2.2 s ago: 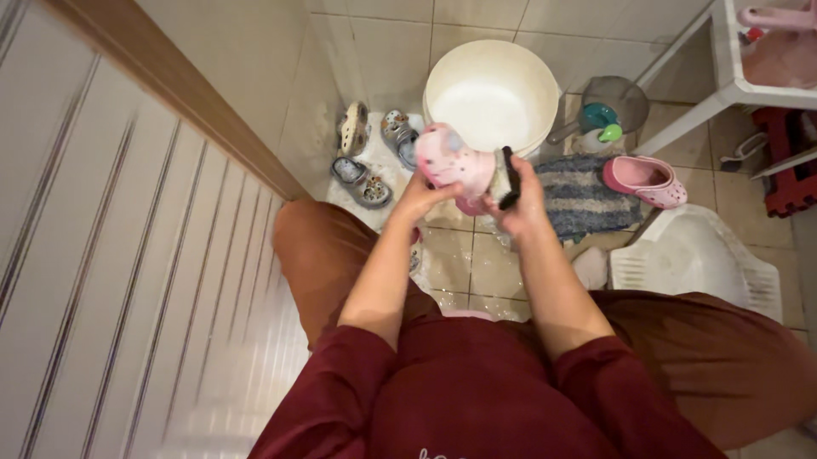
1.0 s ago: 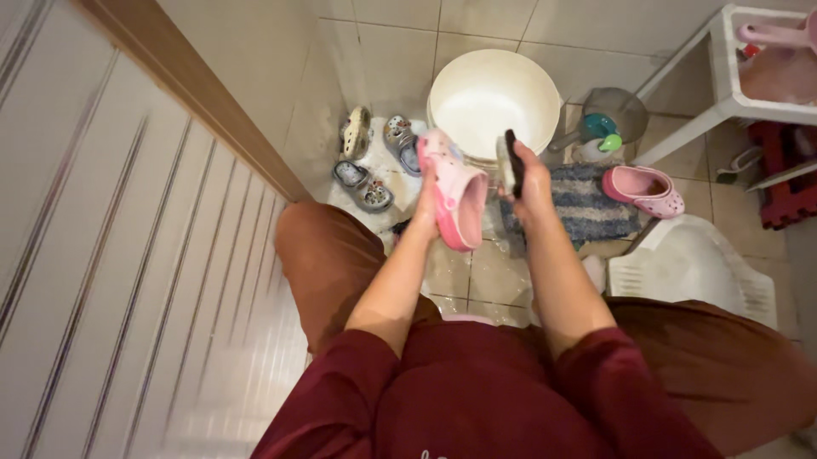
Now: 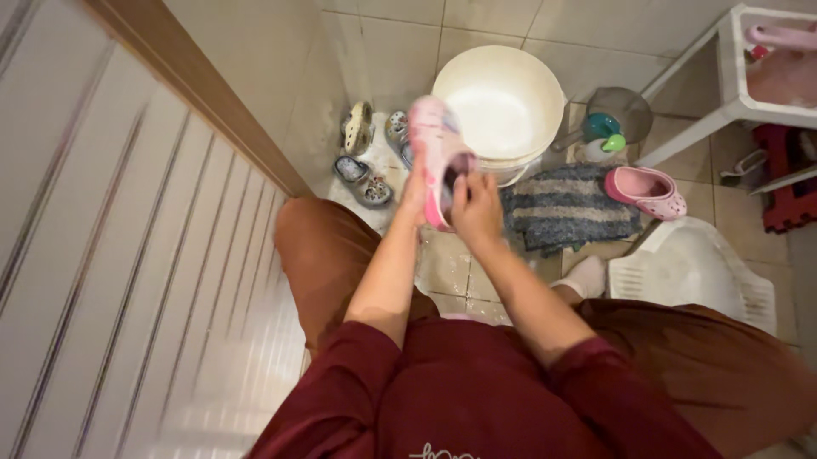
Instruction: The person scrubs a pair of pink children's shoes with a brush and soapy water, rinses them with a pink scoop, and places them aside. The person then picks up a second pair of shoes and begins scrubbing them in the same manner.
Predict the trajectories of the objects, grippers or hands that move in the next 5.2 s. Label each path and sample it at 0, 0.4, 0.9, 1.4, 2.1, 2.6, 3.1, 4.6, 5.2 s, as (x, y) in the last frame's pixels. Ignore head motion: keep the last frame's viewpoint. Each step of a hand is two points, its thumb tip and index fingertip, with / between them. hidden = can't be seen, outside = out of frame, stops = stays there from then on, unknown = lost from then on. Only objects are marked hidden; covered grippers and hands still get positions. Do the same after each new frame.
pink children's clog: (440, 161) (435, 161) (453, 167) (413, 148) (424, 149) (427, 160) (432, 156) (497, 154) (411, 132)
black scrub brush: (454, 182) (452, 179) (467, 186) (505, 174) (485, 164) (474, 188) (461, 182) (567, 173) (494, 166)
left hand: (424, 146)/(458, 150) (422, 148)/(448, 152) (434, 157)/(456, 160) (379, 147)/(414, 143) (433, 159)/(435, 154) (443, 177)/(442, 164) (438, 174)/(440, 161) (430, 185)/(446, 160) (431, 146)/(390, 132)
right hand: (460, 181)/(466, 181) (458, 183)/(461, 180) (469, 172)/(473, 175) (525, 163)/(507, 167) (476, 170)/(496, 148) (462, 195)/(489, 177) (459, 196)/(470, 174) (545, 166)/(545, 156) (490, 171)/(507, 163)

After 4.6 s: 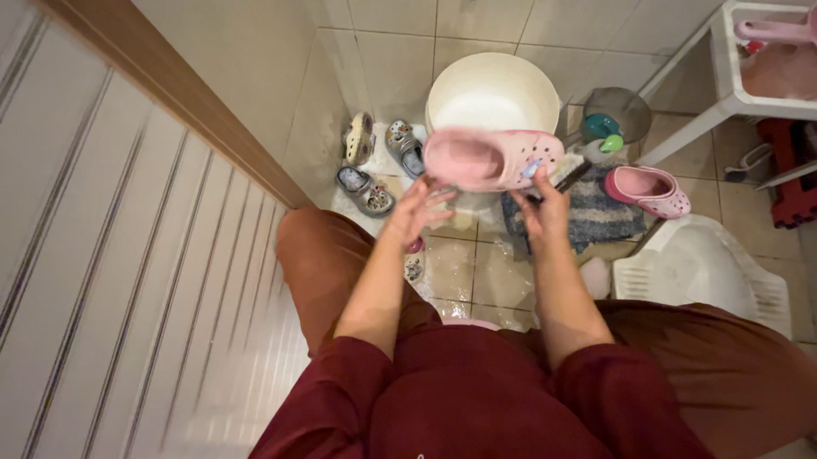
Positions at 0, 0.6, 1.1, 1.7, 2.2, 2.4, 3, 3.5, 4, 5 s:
pink children's clog: (493, 159) (407, 142) (434, 150) (441, 146) (439, 156) (469, 172) (459, 167) (428, 161) (446, 172) (448, 161)
black scrub brush: (563, 176) (490, 172) (476, 183) (482, 183) (440, 201) (492, 161) (460, 187) (456, 197) (464, 181) (510, 163)
left hand: (427, 192)/(443, 168) (427, 155)/(387, 142) (455, 176)/(437, 163) (415, 150)/(438, 144) (427, 159)/(447, 158) (458, 173)/(463, 167) (443, 170)/(457, 166) (403, 161)/(428, 153) (413, 164)/(438, 163) (438, 181)/(430, 157)
right hand: (540, 170)/(540, 160) (486, 177)/(503, 168) (471, 189)/(487, 175) (483, 182)/(493, 172) (436, 210)/(450, 185) (476, 175)/(495, 161) (455, 196)/(473, 176) (455, 204)/(468, 183) (459, 191)/(473, 171) (512, 159)/(508, 148)

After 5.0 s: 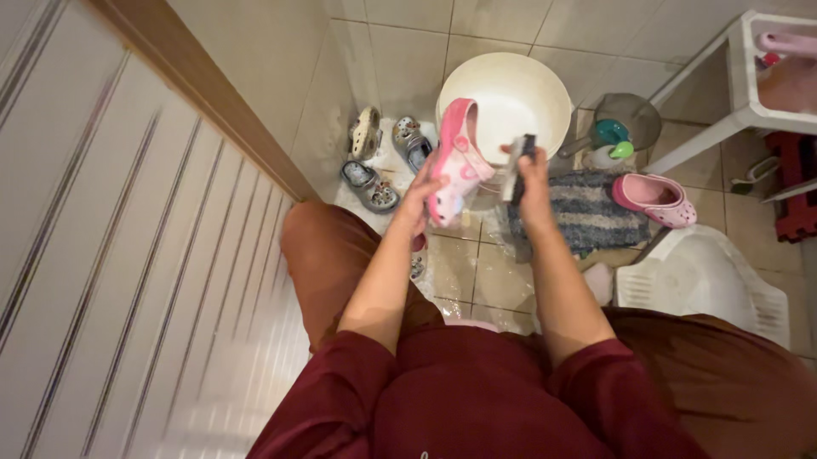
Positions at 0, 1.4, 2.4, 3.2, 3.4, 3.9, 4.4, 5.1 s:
pink children's clog: (457, 162) (446, 199) (455, 166) (439, 155) (463, 164) (465, 152) (476, 142) (467, 150)
black scrub brush: (520, 168) (506, 155) (518, 192) (486, 181) (474, 181) (502, 195) (515, 181) (501, 187)
left hand: (446, 182)/(439, 157) (471, 220)/(463, 176) (467, 195)/(488, 157) (419, 150)/(418, 145) (444, 162)/(441, 147) (437, 154)/(443, 147) (462, 186)/(463, 166) (461, 185)/(462, 169)
right hand: (523, 164)/(518, 153) (492, 158)/(512, 132) (508, 183)/(507, 169) (476, 182)/(494, 159) (465, 186)/(480, 161) (476, 196)/(497, 168) (479, 197)/(514, 164) (473, 206)/(505, 167)

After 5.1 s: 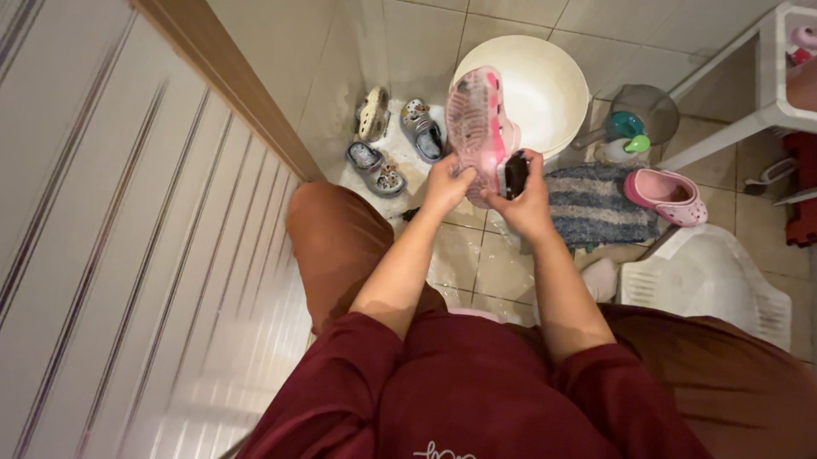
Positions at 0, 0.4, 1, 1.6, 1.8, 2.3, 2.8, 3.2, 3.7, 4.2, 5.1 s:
pink children's clog: (480, 135) (487, 134) (487, 137) (478, 140) (483, 138) (479, 144) (483, 142) (482, 139) (492, 138) (494, 145) (494, 162)
black scrub brush: (513, 175) (529, 172) (530, 178) (514, 176) (524, 173) (514, 180) (524, 176) (523, 175) (520, 183) (482, 173) (542, 159)
left hand: (470, 171)/(473, 154) (471, 177)/(472, 151) (459, 167)/(463, 148) (470, 176)/(470, 157) (467, 177)/(469, 156) (471, 176)/(470, 163) (471, 182)/(470, 163) (456, 180)/(461, 159) (472, 174)/(465, 151) (464, 158)/(462, 141) (459, 162)/(459, 148)
right hand: (483, 192)/(519, 154) (494, 191)/(527, 152) (497, 193)/(523, 158) (483, 198)/(516, 158) (490, 195)/(522, 154) (483, 200)/(513, 162) (489, 198)/(516, 161) (489, 196)/(519, 160) (486, 190)/(514, 163) (480, 174)/(503, 154) (533, 149)/(553, 144)

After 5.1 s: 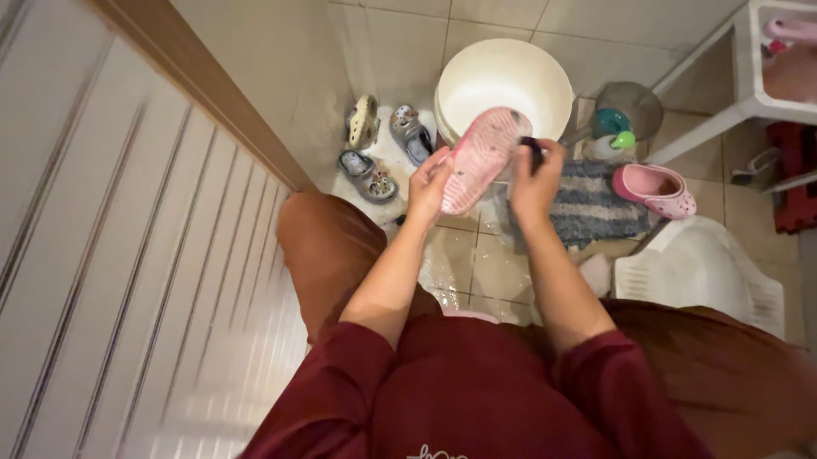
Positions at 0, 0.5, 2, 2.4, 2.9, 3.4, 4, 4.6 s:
pink children's clog: (484, 159) (498, 156) (485, 167) (491, 173) (483, 181) (468, 185) (464, 211) (465, 209)
black scrub brush: (530, 154) (533, 172) (496, 167) (543, 151) (532, 165) (513, 161) (503, 158) (502, 164)
left hand: (449, 161)/(449, 147) (469, 182)/(463, 150) (466, 193)/(460, 152) (466, 198)/(464, 156) (479, 191)/(465, 149) (466, 166)/(462, 149) (474, 187)/(468, 170) (468, 187)/(462, 170)
right hand: (521, 145)/(540, 139) (506, 165)/(532, 152) (485, 171)/(499, 156) (543, 145)/(549, 138) (496, 177)/(528, 137) (488, 173)/(517, 134) (487, 165)/(517, 140) (503, 165)/(516, 151)

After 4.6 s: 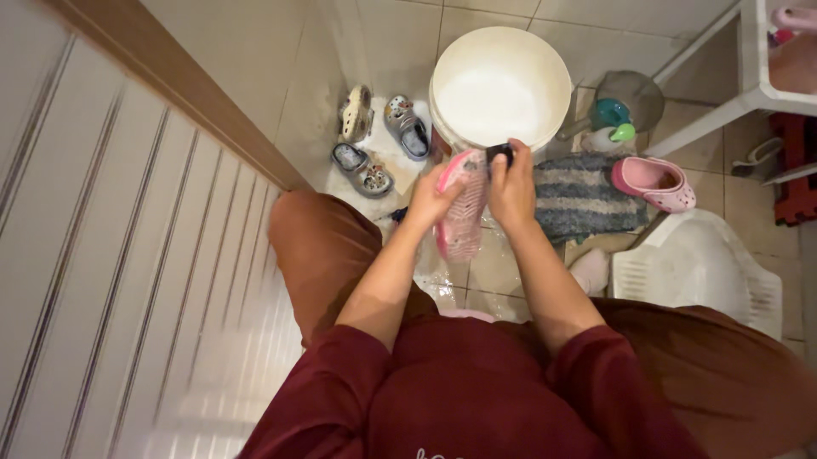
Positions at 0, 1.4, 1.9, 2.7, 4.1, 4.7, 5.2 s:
pink children's clog: (462, 204) (490, 168) (505, 155) (479, 126) (396, 123) (379, 132) (373, 115)
black scrub brush: (499, 157) (570, 166) (569, 172) stops
pink water scoop: (799, 18) (799, 18) (799, 18) outside (453, 6) outside (479, 21)
left hand: (465, 182)/(457, 164) (480, 147)/(503, 156) (493, 138)/(515, 147) (460, 115)/(477, 116) (396, 108)/(383, 115) (404, 141)/(371, 132) (393, 135)/(366, 116)
right hand: (500, 158)/(513, 143) (552, 172)/(580, 161) (563, 170)/(572, 166) (630, 72)/(639, 63) (463, 114)/(467, 116) (426, 87)/(426, 86) (498, 117)/(505, 115)

